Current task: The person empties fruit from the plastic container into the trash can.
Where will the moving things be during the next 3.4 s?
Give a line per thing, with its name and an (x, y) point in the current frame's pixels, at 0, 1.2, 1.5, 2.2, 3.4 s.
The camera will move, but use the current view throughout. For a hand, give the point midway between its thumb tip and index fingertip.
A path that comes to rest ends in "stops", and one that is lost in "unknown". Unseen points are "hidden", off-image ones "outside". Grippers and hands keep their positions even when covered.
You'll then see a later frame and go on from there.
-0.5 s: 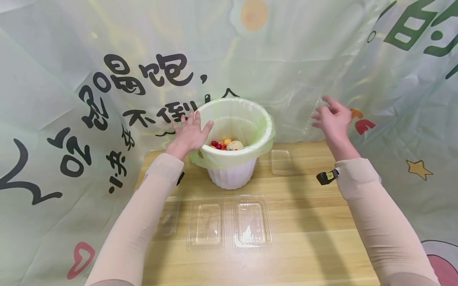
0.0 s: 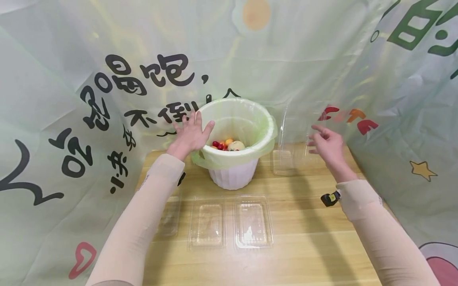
clear plastic container: (298, 135) (290, 189) (288, 194) (285, 199) hidden
right hand: (319, 129) (306, 173) (305, 178) (303, 189) unknown

